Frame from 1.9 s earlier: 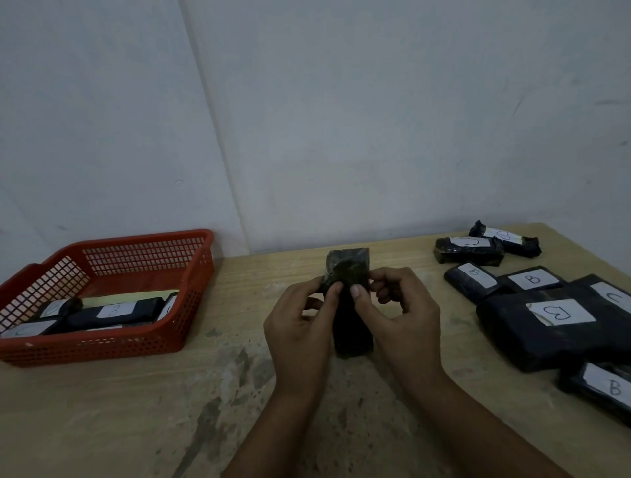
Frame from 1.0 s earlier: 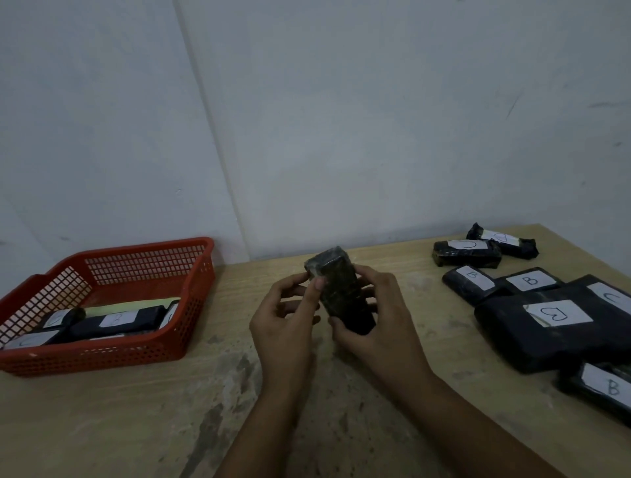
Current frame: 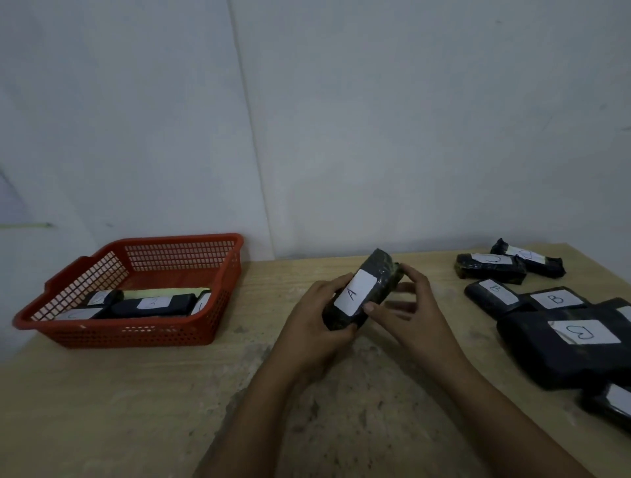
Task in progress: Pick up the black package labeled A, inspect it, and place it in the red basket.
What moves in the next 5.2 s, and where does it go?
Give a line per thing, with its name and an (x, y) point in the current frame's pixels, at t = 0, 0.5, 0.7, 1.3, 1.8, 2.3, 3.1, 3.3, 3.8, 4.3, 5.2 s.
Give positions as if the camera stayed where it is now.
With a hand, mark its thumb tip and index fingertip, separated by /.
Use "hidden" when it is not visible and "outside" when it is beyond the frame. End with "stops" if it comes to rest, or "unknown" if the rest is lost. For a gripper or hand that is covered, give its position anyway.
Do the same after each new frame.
long black package labeled A: (362, 290) (303, 303) (247, 278) (131, 264) (146, 257) (160, 265) (131, 277) (148, 277) (145, 284) (148, 286) (156, 283)
left hand: (356, 323)/(353, 273) (270, 319)/(281, 268) (210, 294)/(198, 245) (104, 304)/(117, 305) (103, 307)/(115, 312) (103, 307)/(115, 313) (105, 307)/(116, 314) (103, 308)/(115, 314) (105, 307)/(115, 313) (103, 308)/(114, 315) (117, 295)/(122, 291)
right hand: (368, 305)/(399, 260) (337, 321)/(327, 282) (284, 303)/(277, 264) (158, 282)/(158, 250) (168, 268)/(168, 243) (177, 278)/(185, 253) (152, 280)/(148, 262) (167, 282)/(165, 262) (128, 272)/(154, 262) (141, 279)/(152, 274) (186, 249)/(196, 233)

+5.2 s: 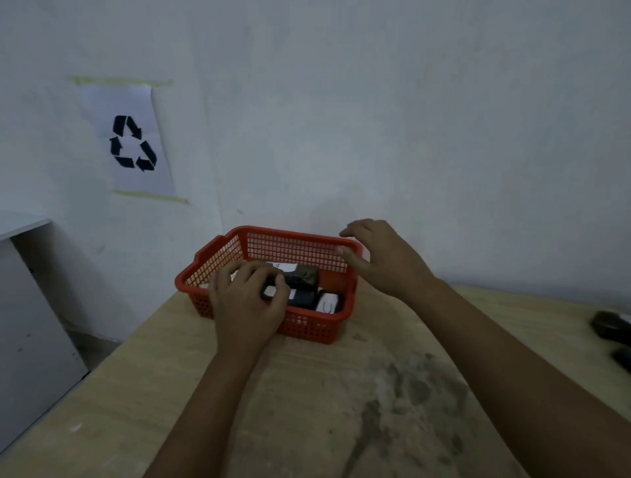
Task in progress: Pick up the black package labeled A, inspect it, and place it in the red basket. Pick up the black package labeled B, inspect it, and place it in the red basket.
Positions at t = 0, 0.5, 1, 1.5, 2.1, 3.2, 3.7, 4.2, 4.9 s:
small flat black package labeled B: (623, 359) (623, 359) (623, 359) outside outside (474, 323) (478, 322) (484, 321) (493, 321)
left hand: (276, 279)/(275, 277) (493, 306)/(466, 283) outside outside (612, 345)/(597, 367) (462, 324)/(468, 326) (485, 337)/(474, 320) (481, 332)/(466, 313) (483, 338)/(484, 336)
right hand: (340, 249)/(343, 236) (520, 305)/(518, 286) outside outside outside (516, 350)/(508, 356) (504, 352)/(508, 338) (512, 351)/(508, 354) (517, 349)/(516, 354)

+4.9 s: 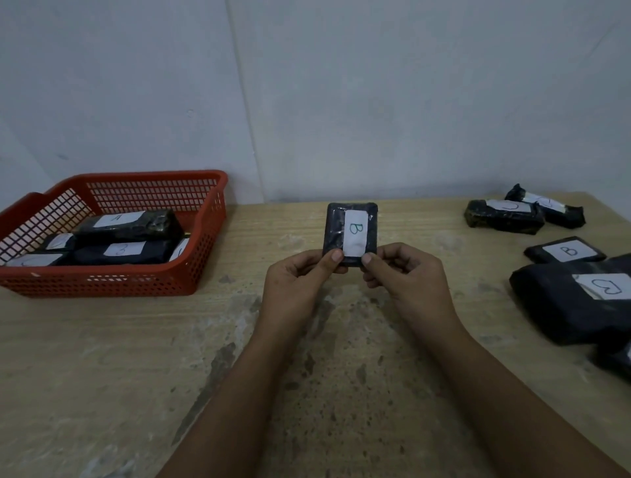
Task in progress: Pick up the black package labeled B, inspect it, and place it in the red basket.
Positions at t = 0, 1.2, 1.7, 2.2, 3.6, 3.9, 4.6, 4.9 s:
small flat black package labeled B: (351, 234) (349, 257) (342, 274) (348, 275) (352, 233) (345, 235) (347, 253) (351, 256)
left hand: (334, 254)/(338, 252) (325, 254)/(331, 253) (325, 249)/(332, 251) (328, 249)/(337, 250) (338, 253)/(331, 235) (332, 254)/(331, 242) (329, 255)/(330, 249) (333, 257)/(334, 250)

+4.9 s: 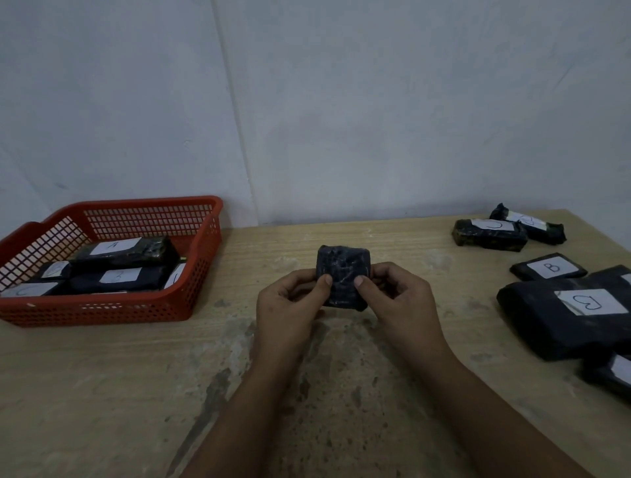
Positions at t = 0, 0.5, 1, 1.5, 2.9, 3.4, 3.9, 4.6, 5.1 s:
small flat black package labeled B: (343, 278) (344, 275) (347, 291) (344, 281) (344, 253) (348, 253) (338, 261) (344, 272) (349, 268)
left hand: (325, 279)/(327, 273) (328, 277)/(320, 257) (326, 274)/(329, 268) (324, 272)/(328, 260) (333, 275)/(332, 266) (335, 281)/(335, 270) (329, 274)/(331, 270) (337, 277)/(334, 265) (343, 284)/(344, 268)
right hand: (362, 278)/(359, 280) (363, 277)/(366, 257) (365, 276)/(363, 271) (367, 271)/(364, 263) (351, 284)/(351, 272) (355, 281)/(354, 278) (353, 281)/(354, 273) (354, 281)/(353, 271) (362, 276)/(362, 268)

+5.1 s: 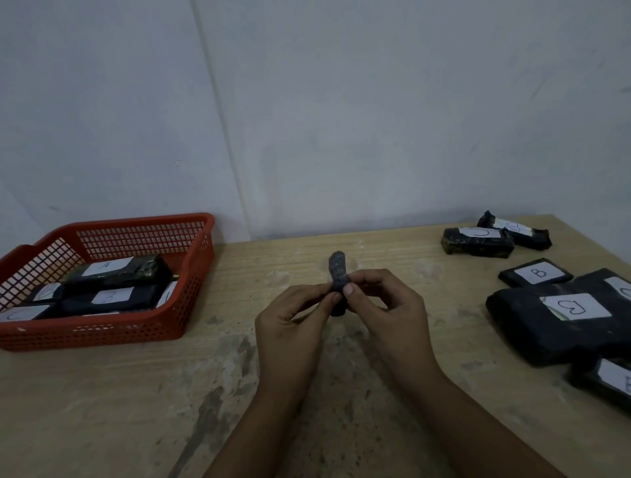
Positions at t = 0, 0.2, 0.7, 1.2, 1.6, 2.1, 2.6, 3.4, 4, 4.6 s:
small flat black package labeled B: (338, 281) (338, 274) (336, 278) (336, 282) (337, 285) (340, 265) (344, 269) (340, 272) (338, 284) (343, 274)
right hand: (351, 288)/(351, 280) (350, 286)/(349, 279) (345, 294)/(343, 288) (345, 300)/(344, 285) (349, 291)/(346, 289) (346, 293)/(345, 290) (352, 287)/(354, 280) (343, 301)/(344, 283) (346, 294)/(349, 291) (354, 281)/(348, 282)

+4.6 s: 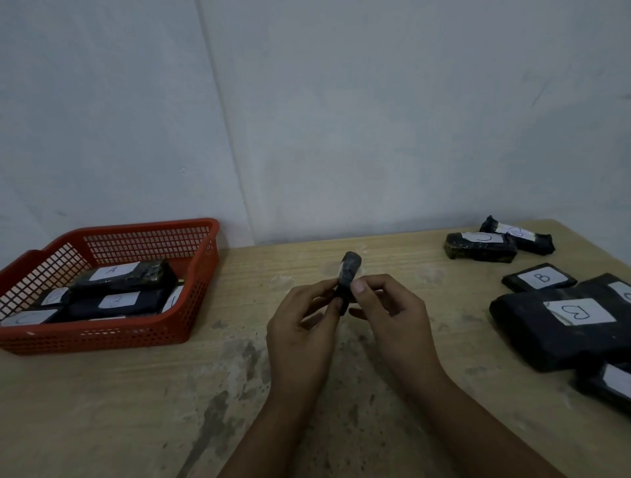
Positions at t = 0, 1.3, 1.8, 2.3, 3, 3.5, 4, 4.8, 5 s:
small flat black package labeled B: (347, 279) (347, 289) (344, 288) (340, 287) (176, 257) (153, 228) (180, 248) (177, 268) (185, 266)
left hand: (337, 301)/(339, 282) (341, 305)/(341, 296) (346, 301)/(318, 267) (336, 293)/(309, 258) (166, 255)/(165, 214) (131, 219)/(130, 195) (155, 259)/(154, 271) stops
right hand: (358, 286)/(351, 287) (359, 291)/(353, 296) (377, 283)/(375, 275) (357, 290)/(366, 269) (192, 295)/(188, 217) (140, 256)/(164, 213) (179, 271)/(203, 232) (166, 269)/(164, 255) (178, 274)/(183, 264)

